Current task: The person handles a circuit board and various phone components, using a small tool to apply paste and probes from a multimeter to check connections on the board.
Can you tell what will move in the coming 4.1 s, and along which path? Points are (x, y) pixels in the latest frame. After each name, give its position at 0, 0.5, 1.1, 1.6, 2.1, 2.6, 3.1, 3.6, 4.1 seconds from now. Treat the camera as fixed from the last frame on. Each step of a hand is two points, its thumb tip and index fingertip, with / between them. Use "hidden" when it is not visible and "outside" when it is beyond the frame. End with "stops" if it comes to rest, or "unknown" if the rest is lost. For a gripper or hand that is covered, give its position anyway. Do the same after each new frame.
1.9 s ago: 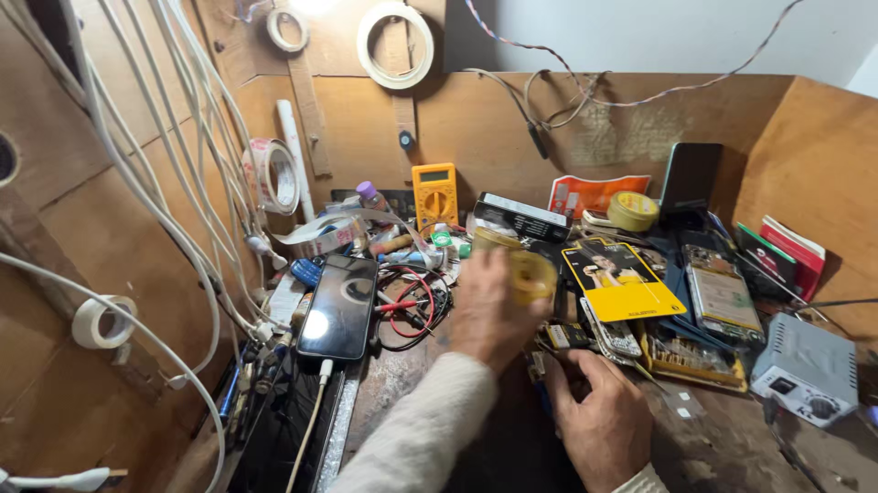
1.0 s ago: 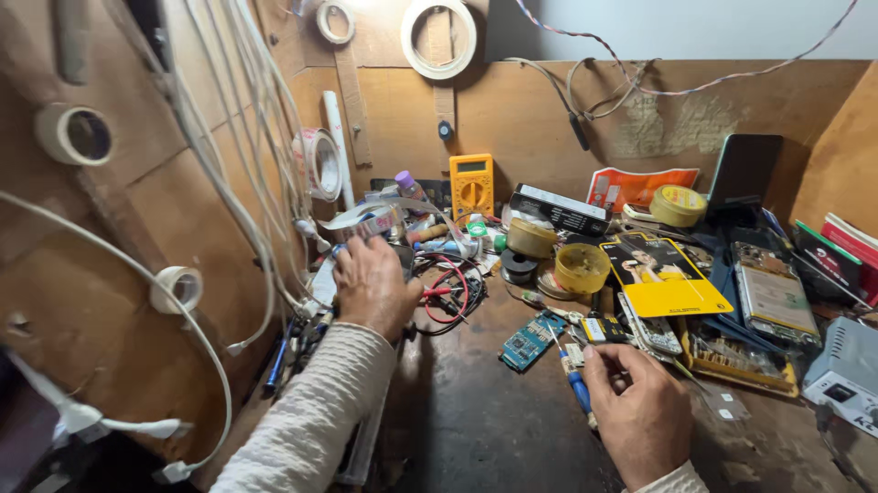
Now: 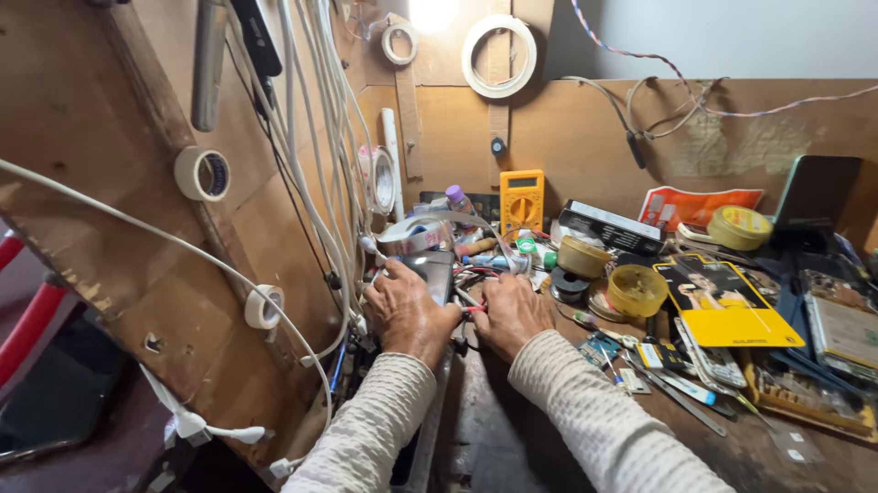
black smartphone with charging cable: (429, 277) (413, 273) (438, 282) (441, 278) (436, 270) (440, 277) (419, 311) stops
red and black multimeter probes: (473, 304) (505, 266) (555, 317) (556, 323) stops
left hand: (460, 305)/(386, 262) (451, 301)/(379, 262) (463, 325)/(396, 280) (464, 318)/(394, 272) (462, 305)/(389, 262) (456, 311)/(399, 265) (461, 398)/(454, 338) (429, 457)/(426, 387) (428, 456)/(425, 392)
right hand: (476, 310)/(488, 301) (513, 290)/(527, 292) (540, 331)/(543, 343) (541, 335)/(542, 346) stops

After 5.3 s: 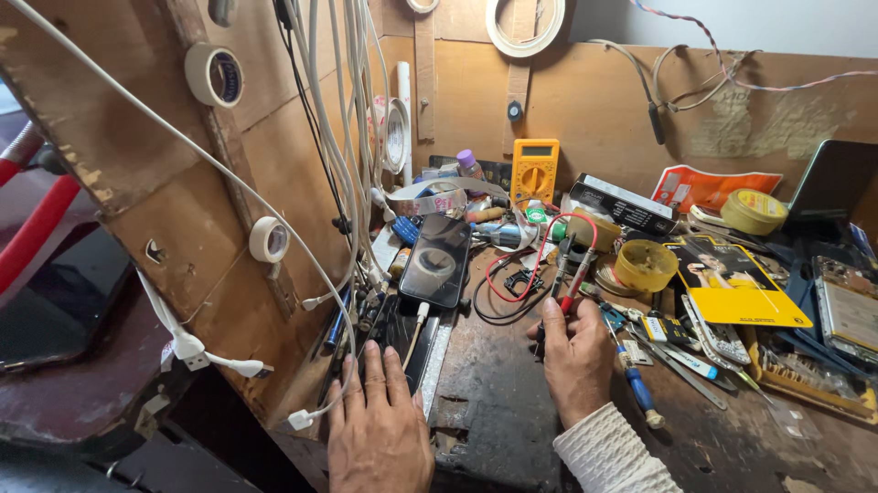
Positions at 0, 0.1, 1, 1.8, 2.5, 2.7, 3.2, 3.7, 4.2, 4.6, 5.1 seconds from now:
red and black multimeter probes: (565, 292) (565, 292) (564, 291) (568, 279) (547, 290) (555, 293) (549, 288) (534, 309) (532, 293) (534, 290) (520, 289)
blue-green circuit board: (612, 319) (612, 319) (612, 319) (612, 319) (612, 319) (612, 319) (612, 319) (612, 319) (612, 319) (612, 319) (581, 339)
blue-handled screwdriver: (638, 386) (638, 386) (638, 386) (638, 386) (638, 386) (638, 386) (638, 386) (639, 386) (640, 385) (658, 370) (702, 373)
left hand: (416, 400)/(387, 344) (418, 400)/(387, 344) (413, 407)/(381, 352) (567, 290)/(553, 293) (547, 297)/(538, 301) (543, 284)/(538, 291) (556, 295)/(550, 301) (535, 304)/(537, 313) (546, 300)/(537, 311) (544, 299)/(531, 307) (533, 293)/(531, 296)
right hand: (549, 302)/(549, 313) (547, 302)/(549, 312) (546, 303)/(547, 316) (545, 305)/(551, 290) (548, 287)/(546, 281) (552, 298)/(550, 293) (558, 317)/(557, 318) (603, 329)/(603, 327) (628, 379)/(644, 373) (641, 363)/(657, 352) (597, 366)/(604, 347)

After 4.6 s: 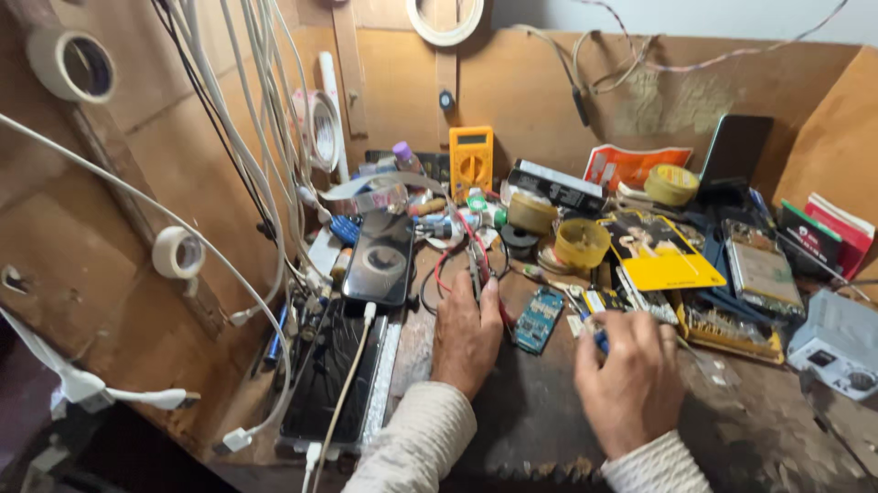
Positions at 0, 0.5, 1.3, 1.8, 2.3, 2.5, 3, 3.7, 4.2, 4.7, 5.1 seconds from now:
red and black multimeter probes: (480, 275) (466, 276) (473, 272) (467, 272) (498, 287) (505, 287) (525, 287) (530, 283) (529, 281) (525, 288) (477, 315)
blue-green circuit board: (538, 319) (529, 317) (518, 326) stops
blue-handled screwdriver: (599, 338) (638, 336) (615, 333) (602, 331) (616, 348) stops
left hand: (491, 283)/(479, 292) (480, 278)/(479, 281) (481, 277)/(477, 278) (476, 275)/(474, 276) (491, 283)/(497, 283) (498, 287)/(500, 292) (484, 273)/(486, 253) (505, 230)/(508, 244) (499, 238)/(497, 239) (475, 229)/(473, 213) (471, 183)/(472, 176)
right hand: (584, 334)/(597, 322) (545, 342)/(550, 323) (561, 333)/(561, 323) (587, 328)/(586, 317) (506, 312)/(509, 301) (512, 317)/(517, 311) (520, 304)/(534, 308) (529, 299)/(540, 302) (525, 296)/(537, 305) (523, 296)/(532, 295) (501, 309)/(513, 292)

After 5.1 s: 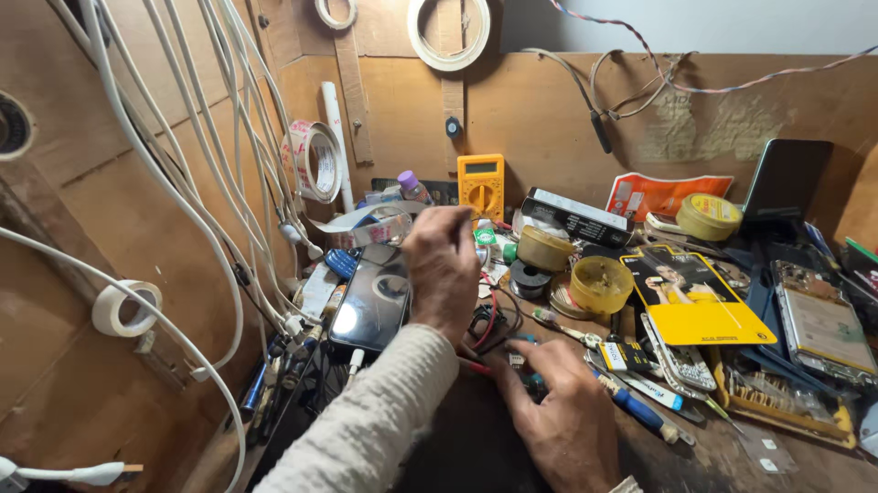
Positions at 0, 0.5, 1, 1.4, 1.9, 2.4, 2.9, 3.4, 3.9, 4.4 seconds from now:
left hand: (466, 219)/(468, 211) (485, 268)/(490, 255) (488, 255)/(491, 235) (475, 224)/(475, 216) (484, 206)/(479, 200) (485, 196)/(481, 196) (486, 196)/(478, 200) (482, 199)/(473, 197) (483, 198)/(471, 195) (477, 203)/(472, 197)
right hand: (497, 363)/(512, 343) (521, 344)/(541, 316) (510, 268)/(519, 247) (504, 248)/(516, 234) (505, 250)/(516, 239) (506, 251)/(514, 243) (507, 255)/(514, 248) stops

